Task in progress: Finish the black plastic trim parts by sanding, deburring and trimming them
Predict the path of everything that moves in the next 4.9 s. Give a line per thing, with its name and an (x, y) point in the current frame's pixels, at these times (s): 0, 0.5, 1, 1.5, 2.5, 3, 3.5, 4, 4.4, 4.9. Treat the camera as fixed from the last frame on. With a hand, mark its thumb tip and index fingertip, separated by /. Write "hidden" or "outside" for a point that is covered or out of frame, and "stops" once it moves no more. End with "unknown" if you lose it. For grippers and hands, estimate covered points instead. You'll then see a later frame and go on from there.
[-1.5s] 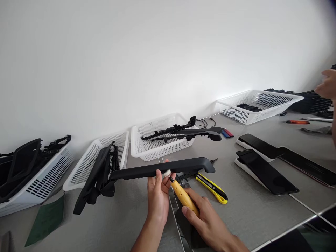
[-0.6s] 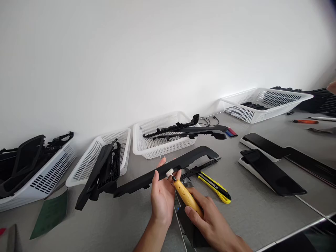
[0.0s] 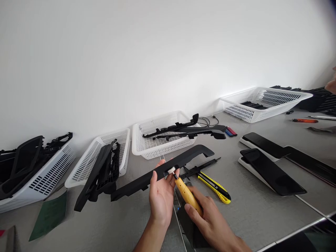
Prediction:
long black plastic trim part: (162, 171) (160, 171) (160, 172) (158, 176) (157, 182) (157, 184) (159, 184) (160, 185) stops
yellow rotary tool: (188, 197) (188, 195) (189, 196) (206, 179) (191, 192) (190, 198) (189, 203) (183, 219) (174, 240) (172, 244)
left hand: (154, 169)/(162, 161) (154, 169)/(162, 162) (156, 169)/(162, 162) (159, 172)/(164, 163) (171, 175)/(170, 160) (172, 173)/(174, 159) (175, 173)/(175, 158) (175, 173)/(177, 160) stops
right hand: (183, 203)/(179, 193) (183, 202)/(179, 194) (185, 200)/(181, 192) (200, 180)/(198, 174) (186, 195)/(180, 180) (185, 204)/(177, 187) (184, 209)/(176, 193) (181, 228)/(167, 206) outside/(157, 222) outside/(156, 224)

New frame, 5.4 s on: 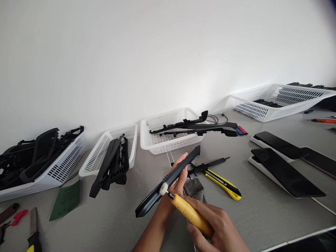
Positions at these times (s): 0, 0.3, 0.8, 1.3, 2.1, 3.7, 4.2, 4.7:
yellow rotary tool: (192, 215) (198, 203) (208, 186) (219, 174) (226, 170) hidden (183, 232) (206, 203)
left hand: (185, 168)/(186, 154) (186, 168)/(187, 155) (185, 169)/(188, 155) (186, 170)/(188, 155) (184, 170)/(187, 155) (190, 172)/(192, 157) stops
right hand: (189, 224)/(176, 199) (195, 212)/(184, 190) (204, 192)/(197, 178) (213, 180)/(208, 170) (219, 175)/(216, 165) unknown

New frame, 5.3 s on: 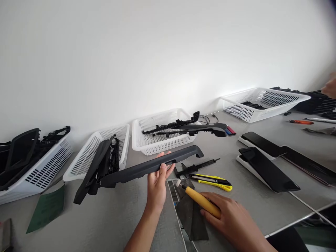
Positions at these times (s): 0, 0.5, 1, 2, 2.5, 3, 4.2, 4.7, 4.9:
long black plastic trim part: (154, 165) (155, 164) (154, 165) (159, 167) (158, 166) (157, 165) (161, 188) (151, 189) (159, 189)
gray sanding cloth: (191, 218) (191, 218) (208, 183) (170, 167) (117, 176) (158, 175) (207, 212) (173, 218) (181, 204)
left hand: (163, 163)/(161, 151) (160, 162)/(160, 152) (163, 163)/(163, 153) (183, 179)/(174, 156) unknown
right hand: (205, 209)/(196, 196) (201, 215)/(185, 205) (219, 170)/(213, 169) (174, 167)/(165, 170) (123, 181)/(111, 181) (165, 172)/(157, 173) (212, 210)/(206, 211) (174, 209)/(165, 204) (198, 175)/(190, 166)

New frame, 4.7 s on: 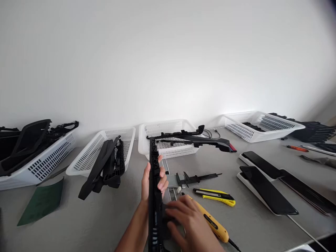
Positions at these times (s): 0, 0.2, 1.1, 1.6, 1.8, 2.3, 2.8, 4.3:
long black plastic trim part: (155, 193) (162, 194) (166, 188) (169, 181) (170, 180) (173, 181) (171, 183) (168, 182)
gray sanding cloth: (171, 228) (182, 215) stops
black caliper: (195, 179) (195, 179) (189, 171) (190, 155) (192, 155) (192, 157) (189, 158) (197, 153)
left hand: (151, 161)/(162, 157) (156, 162)/(167, 157) (161, 165)/(170, 161) (167, 168)/(178, 167) (168, 169)/(180, 169) (171, 172)/(182, 173) (170, 171)/(180, 173) (166, 163)/(175, 165)
right hand: (174, 217)/(166, 210) (199, 185)/(192, 176) (196, 171)/(196, 175) (194, 156)/(193, 161) (195, 156)/(196, 162) (193, 160)/(192, 158) (191, 161)/(188, 153) (199, 161)/(195, 155)

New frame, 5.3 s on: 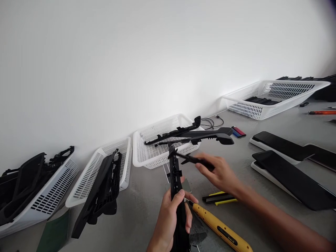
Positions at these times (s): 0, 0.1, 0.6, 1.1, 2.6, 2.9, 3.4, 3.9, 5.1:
long black plastic trim part: (177, 193) (173, 192) (174, 186) (173, 171) (179, 186) (181, 186) (183, 183) (180, 174) (173, 173)
black caliper: (194, 160) (184, 172) (184, 168) (186, 165) (195, 164) (194, 167) (195, 168) (193, 160) (185, 182)
left hand: (183, 186)/(184, 176) (180, 186)/(183, 178) (185, 189)/(189, 182) (181, 187)/(183, 183) (179, 189)/(191, 186) (187, 193)/(191, 184) (188, 191)/(194, 192) (173, 181)/(188, 186) (157, 181)/(170, 177)
right hand: (195, 164)/(190, 163) (191, 172)/(185, 171) (190, 170)/(186, 164) (194, 163)/(200, 176) (198, 160)/(205, 175) (197, 163)/(201, 178) (198, 166)/(207, 180) (197, 161)/(208, 172) (191, 182)/(206, 195)

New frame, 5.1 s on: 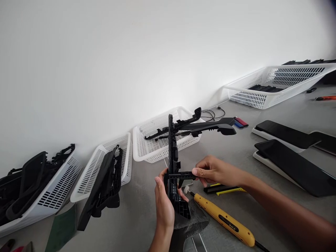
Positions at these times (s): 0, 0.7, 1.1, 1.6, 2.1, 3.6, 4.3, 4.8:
long black plastic trim part: (173, 166) (174, 166) (175, 165) (176, 165) (174, 165) (172, 162) (153, 157) (177, 151)
black caliper: (186, 175) (187, 172) (188, 173) (189, 177) (187, 177) (187, 176) (191, 165) (225, 163)
left hand: (157, 175)/(171, 170) (162, 174)/(183, 189) (162, 175)/(182, 180) (161, 177)/(180, 182) (163, 177)/(179, 182) (160, 178)/(175, 179) (160, 176)/(166, 174) (194, 196)/(182, 166)
right hand: (192, 174)/(207, 186) (191, 171)/(208, 182) (192, 172)/(206, 181) (192, 176)/(205, 184) (191, 177)/(204, 185) (191, 176)/(207, 183) (193, 166)/(195, 165) (191, 168)/(189, 174)

